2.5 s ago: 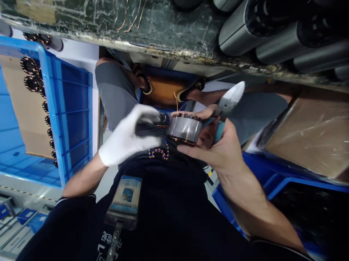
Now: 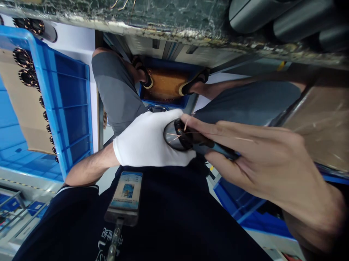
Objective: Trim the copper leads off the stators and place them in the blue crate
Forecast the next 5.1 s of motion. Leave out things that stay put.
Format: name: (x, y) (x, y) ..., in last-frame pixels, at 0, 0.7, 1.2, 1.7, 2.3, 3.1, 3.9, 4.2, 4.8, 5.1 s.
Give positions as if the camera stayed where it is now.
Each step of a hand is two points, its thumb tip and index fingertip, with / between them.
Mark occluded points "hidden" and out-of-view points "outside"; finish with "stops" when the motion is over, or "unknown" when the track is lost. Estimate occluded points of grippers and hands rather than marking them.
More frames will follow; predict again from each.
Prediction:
copper-wound stator: (179, 135) (163, 146) (10, 97) hidden hidden hidden hidden hidden hidden hidden
teal-handled wire cutters: (204, 143) (178, 133) (167, 124) (160, 118) (190, 134) (190, 116) (219, 123) (206, 144) (213, 137) (207, 140)
copper-wound stator: outside outside outside outside outside hidden (172, 131) (170, 127) (172, 126) (176, 124)
left hand: (194, 151)/(185, 135) (165, 167)/(166, 150) (21, 93)/(19, 97) (20, 54)/outside unknown
right hand: (207, 143)/(184, 115) (168, 159)/(175, 151) unknown

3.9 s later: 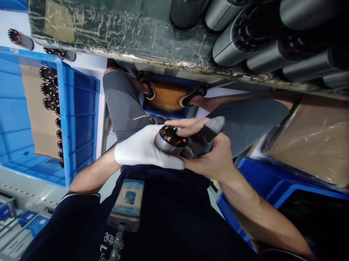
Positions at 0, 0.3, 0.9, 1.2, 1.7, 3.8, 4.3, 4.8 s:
teal-handled wire cutters: (206, 134) (199, 150) (205, 145) (200, 148) (204, 148) outside stops
copper-wound stator: (171, 140) (169, 136) (172, 135) (176, 134) (181, 142) hidden hidden hidden
left hand: (179, 166)/(183, 146) (183, 159)/(182, 138) (184, 153)/(178, 140) (180, 147)/(176, 133) (183, 151)/(179, 141) unknown
right hand: (170, 154)/(179, 135) (208, 154)/(183, 131) (209, 152)/(187, 128) (205, 150)/(183, 127) (207, 147)/(184, 126) (344, 142)/(344, 106) (261, 179)/(266, 169) (268, 183)/(268, 178)

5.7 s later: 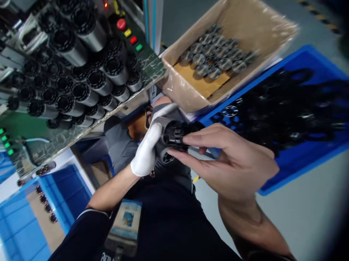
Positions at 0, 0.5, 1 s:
pair of bare steel stator cores: (166, 138) (149, 149) (141, 143)
black plastic insulator caps: (179, 135) (159, 149) (150, 141)
left hand: (159, 121)/(175, 118) (140, 139)/(154, 125) (136, 135)/(150, 128)
right hand: (169, 149)/(180, 144) (155, 158)/(159, 152) (147, 150)/(148, 143)

